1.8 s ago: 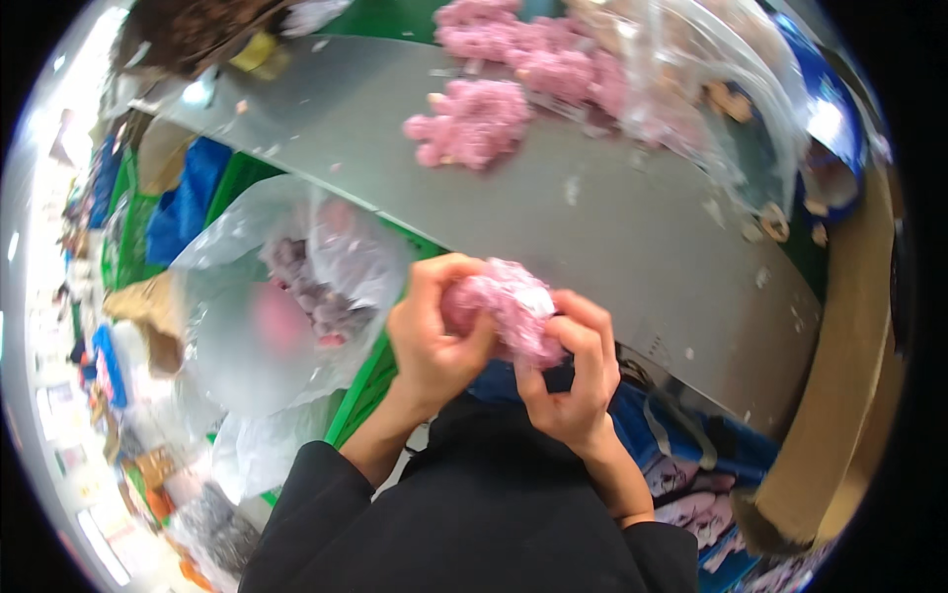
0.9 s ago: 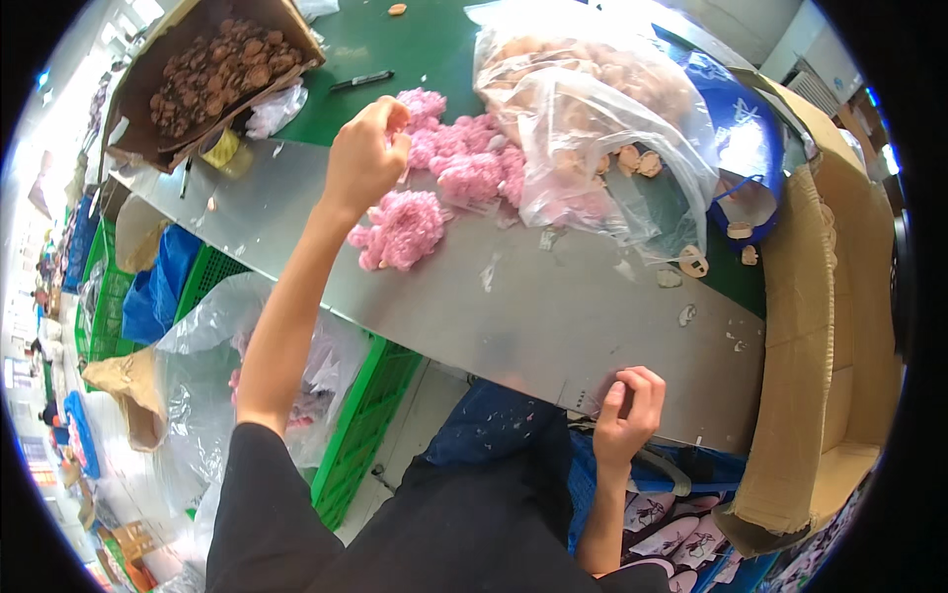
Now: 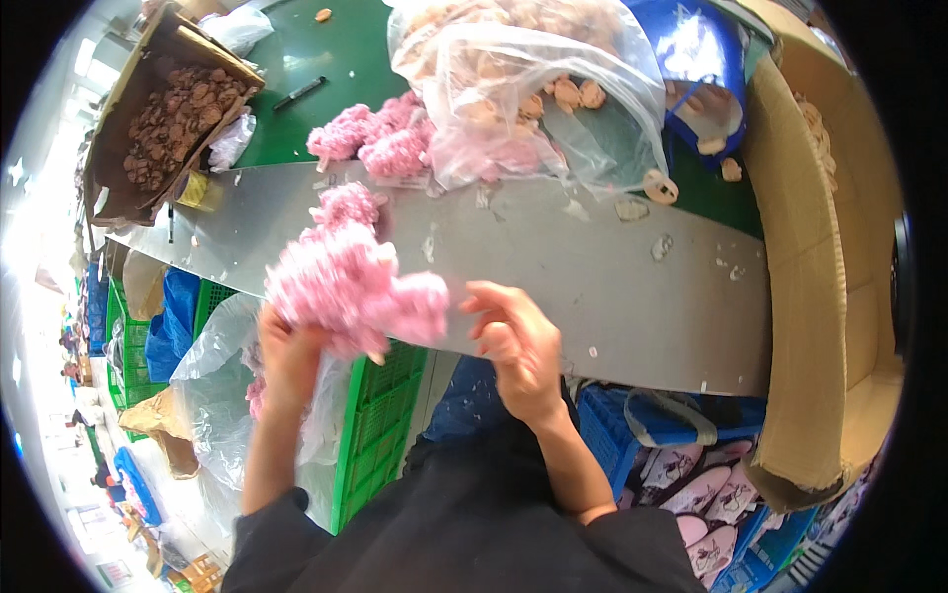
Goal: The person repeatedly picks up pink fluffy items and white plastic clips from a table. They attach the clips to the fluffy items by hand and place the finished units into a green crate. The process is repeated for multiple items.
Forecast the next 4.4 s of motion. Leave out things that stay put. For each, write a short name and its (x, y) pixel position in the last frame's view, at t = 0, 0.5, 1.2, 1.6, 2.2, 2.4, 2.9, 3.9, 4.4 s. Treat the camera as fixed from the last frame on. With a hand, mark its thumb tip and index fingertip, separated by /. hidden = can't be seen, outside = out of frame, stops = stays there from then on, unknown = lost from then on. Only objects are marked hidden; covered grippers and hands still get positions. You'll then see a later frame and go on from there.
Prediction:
pink fluffy plush toy: (353, 289) (477, 357) (482, 373) (475, 373) (482, 374) (490, 379) (434, 379) (421, 343) (429, 355)
round beige plastic doll face piece: hidden hidden hidden hidden hidden hidden hidden (486, 323) (482, 349)
left hand: (319, 312)/(322, 285) (475, 362)/(483, 336) (481, 372)/(490, 339) (458, 354)/(483, 333) (467, 367)/(490, 344) (472, 376)/(493, 367) (429, 365)/(445, 345) (413, 321)/(430, 323) (434, 346)/(447, 341)
right hand: (482, 325)/(478, 290) (488, 343)/(500, 348) (500, 338)/(507, 352) (512, 326)/(510, 358) (516, 317)/(509, 349) (520, 316)/(514, 353) (561, 220)/(567, 242) (470, 341)/(478, 284) (456, 350)/(467, 307)

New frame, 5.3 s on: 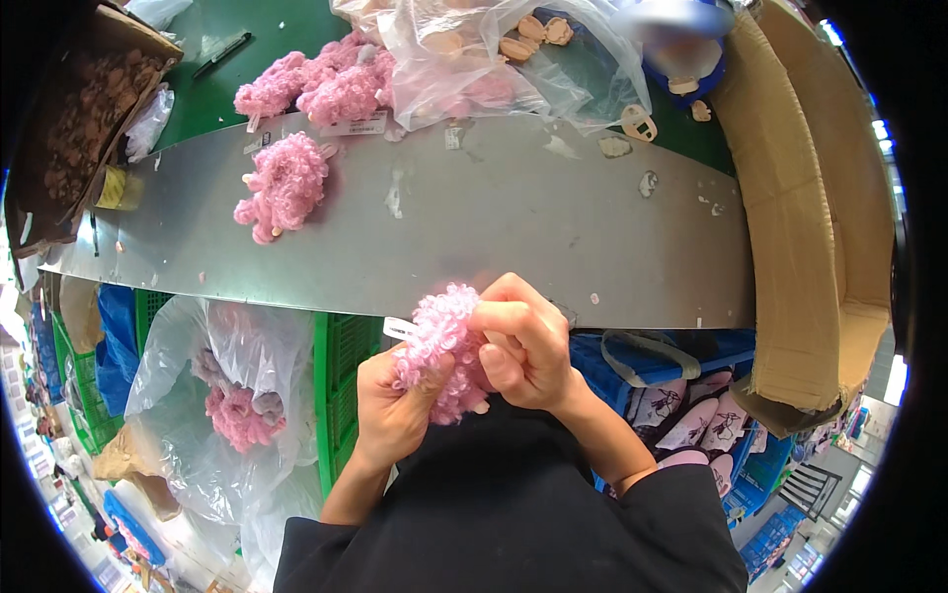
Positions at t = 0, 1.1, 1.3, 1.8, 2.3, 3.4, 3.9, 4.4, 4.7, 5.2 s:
pink fluffy plush toy: (447, 348) (444, 353) (450, 362) (465, 373) (477, 371) (487, 340) (507, 352) (505, 356) (524, 332) (483, 331)
left hand: (445, 356)/(461, 350) (460, 344)/(464, 338) (468, 356)/(471, 351) (453, 403)/(462, 366) (466, 405)/(480, 375) (485, 342)/(467, 329) (505, 345)/(488, 328) (479, 357)/(489, 342) (511, 351)/(498, 326) (487, 322)/(450, 344)
right hand: (470, 344)/(467, 314) (456, 336)/(464, 318) (462, 329)/(473, 325) (470, 318)/(475, 330) (482, 312)/(492, 312) (479, 332)/(507, 290) (527, 367)/(510, 311) (526, 387)/(496, 343) (515, 350)/(541, 328) (489, 369)/(511, 339)

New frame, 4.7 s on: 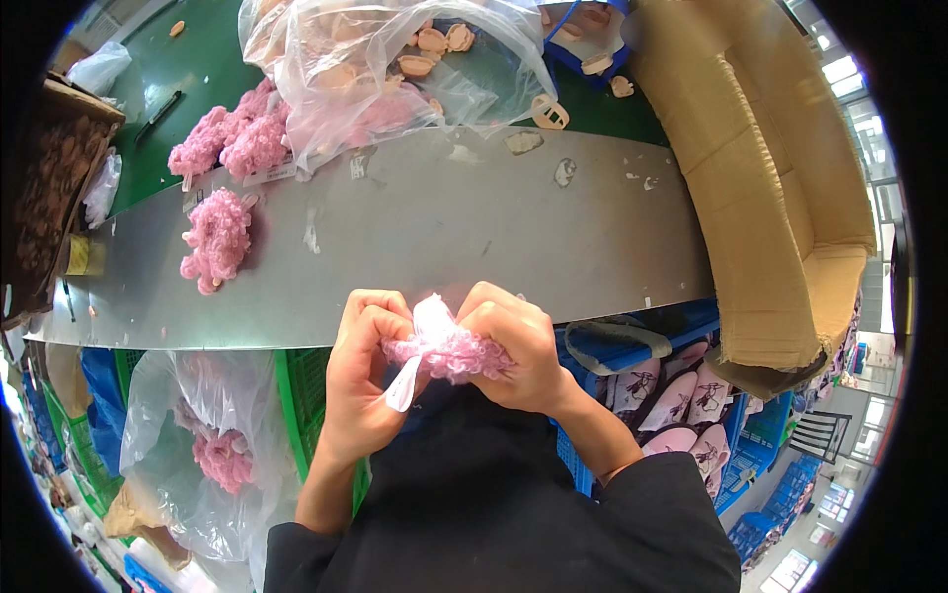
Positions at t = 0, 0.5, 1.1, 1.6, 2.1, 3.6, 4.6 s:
pink fluffy plush toy: (444, 345) (403, 350) (418, 349) (431, 361) (393, 345) (376, 409) (414, 414)
slotted cream plastic clip: (550, 113) (550, 113) (550, 113) (550, 113) (545, 108) (381, 399) (380, 411)
left hand: (437, 365)/(415, 343) (410, 340)/(377, 366) (409, 387)/(378, 318) (423, 383)/(418, 321) (352, 347)/(350, 340) (357, 401)/(368, 378) (329, 372)/(370, 376)
right hand: (442, 364)/(459, 339) (413, 386)/(422, 356) (426, 381)/(423, 333) (439, 387)/(434, 343) (543, 116)/(552, 120) (401, 431)/(325, 371) (396, 432)/(396, 396)

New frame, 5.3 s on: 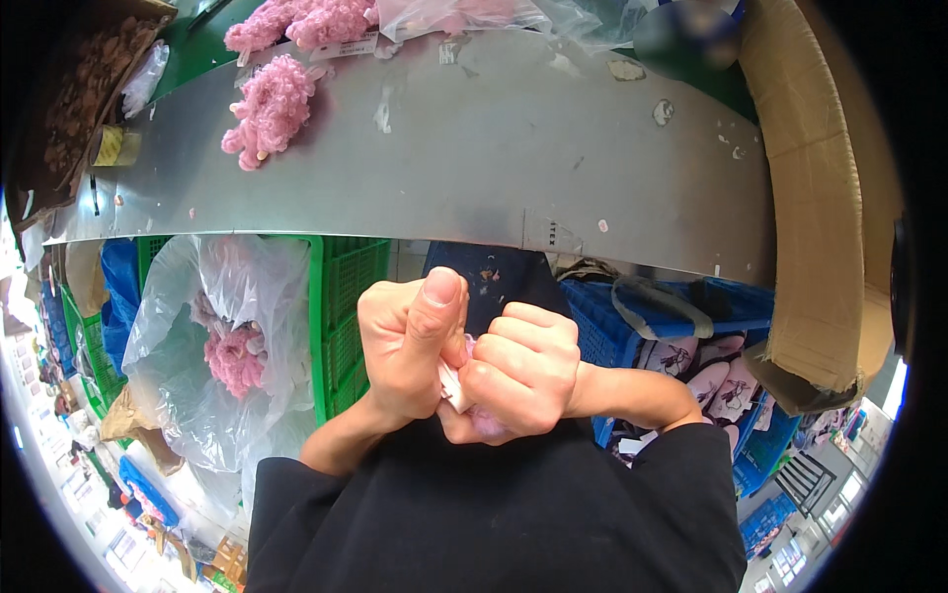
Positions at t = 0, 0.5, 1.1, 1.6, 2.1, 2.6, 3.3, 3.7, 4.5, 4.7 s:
pink fluffy plush toy: (477, 397) (480, 289) (435, 284) (452, 251) (434, 220) (435, 209) (439, 226) (471, 221) (432, 215) (385, 254)
slotted cream plastic clip: (452, 385) (497, 278) (463, 299) (453, 261) hidden hidden hidden hidden hidden hidden
left hand: (423, 272)/(434, 361) (410, 276)/(441, 254) (447, 287)/(433, 256) (428, 251)/(419, 227) (399, 216)/(389, 188) (416, 219)/(398, 183) (422, 233)/(404, 181) (451, 248)/(421, 187) (404, 220)/(403, 169) (359, 281)/(357, 210)
right hand: (460, 372)/(489, 381) (487, 301)/(511, 256) (468, 321)/(449, 270) (465, 263)/(489, 243) (441, 263)/(461, 229) (461, 237)/(463, 186) (454, 238)/(464, 201) (476, 213)/(519, 192) (444, 227)/(450, 167) (402, 246)/(406, 181)

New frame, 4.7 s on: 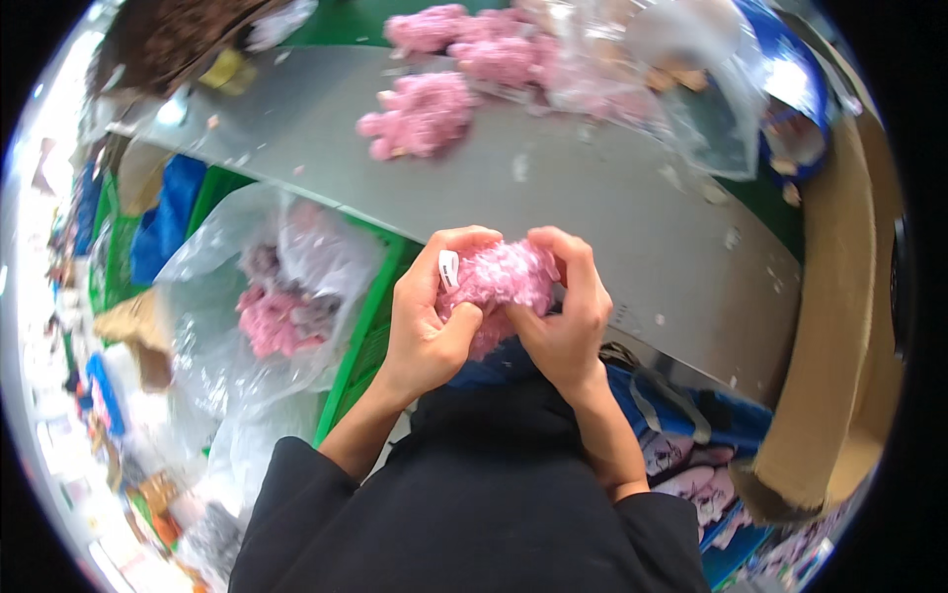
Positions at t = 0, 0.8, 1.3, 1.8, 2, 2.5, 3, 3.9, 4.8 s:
pink fluffy plush toy: (425, 28) (425, 28) (411, 23) (547, 259) (563, 279) (545, 302) (527, 336) (513, 361) (461, 275)
left hand: (464, 300)/(488, 241) (369, 47)/(383, 33) (410, 30)/(390, 32) (532, 219)/(550, 234) (573, 298)/(567, 261) (524, 257)/(553, 253) (518, 311)/(537, 294) (502, 369)/(518, 351) (460, 254)/(476, 243)
right hand: (507, 284)/(538, 234) (659, 297)/(677, 271) (654, 291)/(670, 272) (540, 259)/(580, 212) (577, 262)/(583, 263) (583, 278)/(583, 315) (562, 282)/(569, 326) (545, 281)/(541, 312) (665, 86)/(674, 75)

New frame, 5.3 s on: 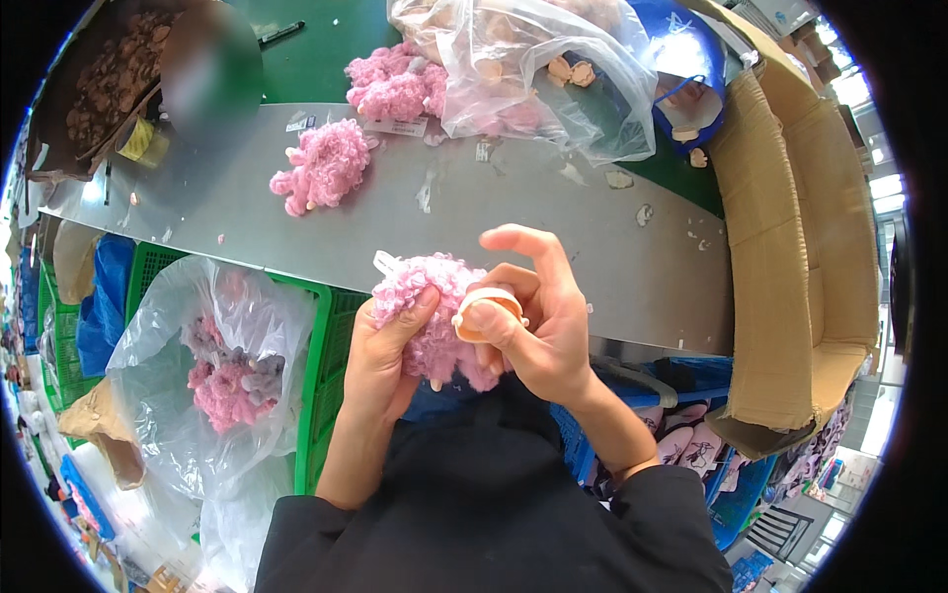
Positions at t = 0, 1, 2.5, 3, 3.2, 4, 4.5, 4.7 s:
pink fluffy plush toy: (434, 316) (432, 326) (554, 319) (498, 345) (493, 351) (496, 319) stops
round beige plastic doll face piece: (487, 313) (490, 323) hidden (535, 293) (529, 293) (538, 318) hidden hidden
left hand: (423, 285)/(442, 269) (450, 329)/(446, 311) (547, 325)/(554, 316) (488, 345)/(506, 334) (484, 365)/(504, 341) (492, 310)/(497, 294) (496, 324)/(499, 292) (489, 317)/(488, 304)
right hand: (480, 303)/(487, 263) (466, 320)/(476, 291) (587, 286)/(574, 291) (510, 287)/(510, 303) (505, 289)/(506, 304) (490, 326)/(525, 288) (501, 336)/(535, 288) (499, 331)/(537, 281)

